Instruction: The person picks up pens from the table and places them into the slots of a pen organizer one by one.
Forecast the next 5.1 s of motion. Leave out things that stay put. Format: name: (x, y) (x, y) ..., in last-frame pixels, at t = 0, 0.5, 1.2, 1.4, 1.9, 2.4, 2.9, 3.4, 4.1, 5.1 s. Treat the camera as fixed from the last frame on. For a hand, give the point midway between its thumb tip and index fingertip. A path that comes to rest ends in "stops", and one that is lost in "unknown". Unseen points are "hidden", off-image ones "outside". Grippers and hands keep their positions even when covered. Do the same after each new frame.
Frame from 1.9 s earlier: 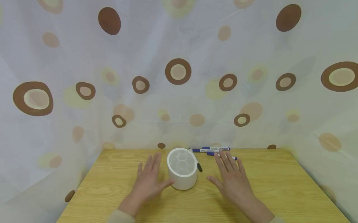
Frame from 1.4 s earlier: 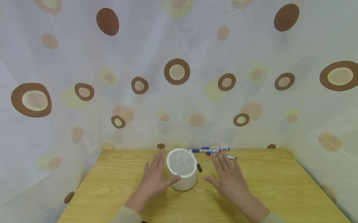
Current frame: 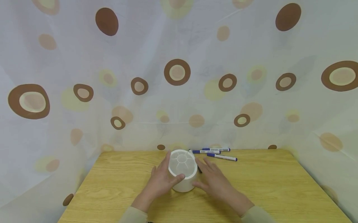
white round pen organizer: (183, 170) (180, 173) (176, 175) stops
black-capped white marker: (195, 159) (195, 159) (195, 159) (195, 159) (195, 159) (196, 161) (198, 165) (205, 170) (207, 171) (211, 167)
left hand: (180, 160) (180, 161) (176, 166) stops
right hand: (197, 168) (195, 172) (195, 170) (200, 164) (201, 164) (199, 167) (203, 171) (212, 174) (210, 169) (222, 167)

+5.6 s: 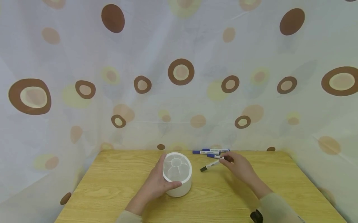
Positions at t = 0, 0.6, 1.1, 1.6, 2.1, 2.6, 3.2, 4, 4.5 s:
black-capped white marker: (215, 164) (210, 151) (200, 144) (193, 143) (187, 147) (186, 151) (185, 157) stops
right hand: (222, 158) (218, 141) (209, 135) (202, 134) (196, 138) (192, 142) (198, 142) (222, 147) (232, 149)

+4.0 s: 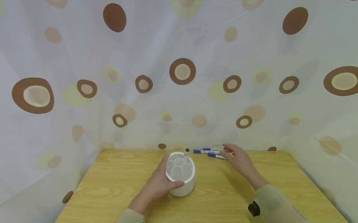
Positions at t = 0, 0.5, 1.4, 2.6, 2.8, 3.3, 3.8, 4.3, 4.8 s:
blue-capped white marker: (221, 157) (221, 157) (223, 158) (223, 159) (223, 160) (223, 159) (219, 158) (213, 154) (208, 152)
right hand: (223, 147) (233, 149) (237, 156) (236, 160) (237, 160) (236, 159) (231, 153) (225, 146) (220, 144)

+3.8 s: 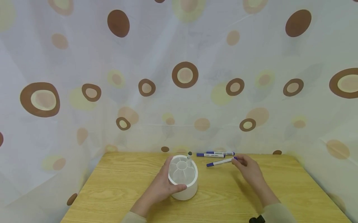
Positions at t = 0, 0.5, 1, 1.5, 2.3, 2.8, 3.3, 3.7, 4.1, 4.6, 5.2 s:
blue-capped white marker: (222, 162) (216, 157) (210, 155) (203, 159) (194, 165) (189, 169) stops
right hand: (234, 157) (229, 149) (223, 147) (214, 150) (204, 153) (208, 151) (216, 149) (218, 150) (218, 152) (221, 154) (222, 155)

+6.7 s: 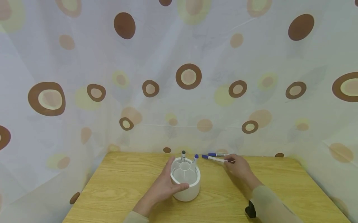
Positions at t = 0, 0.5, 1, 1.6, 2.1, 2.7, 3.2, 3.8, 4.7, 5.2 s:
blue-capped white marker: (217, 159) (222, 158) (220, 157) (217, 159) (212, 162) (207, 165) (204, 168) (197, 164) stops
right hand: (227, 159) (232, 157) (233, 155) (231, 153) (225, 155) (216, 157) (211, 158) (211, 157) (226, 151) (229, 151)

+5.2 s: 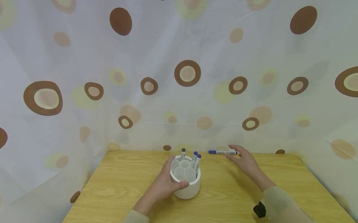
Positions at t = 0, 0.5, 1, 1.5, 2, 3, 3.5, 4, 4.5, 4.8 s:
right hand: (229, 148) (231, 149) (232, 151) (232, 152) (232, 152) (234, 157) (235, 158) (237, 153) (238, 150) (238, 148)

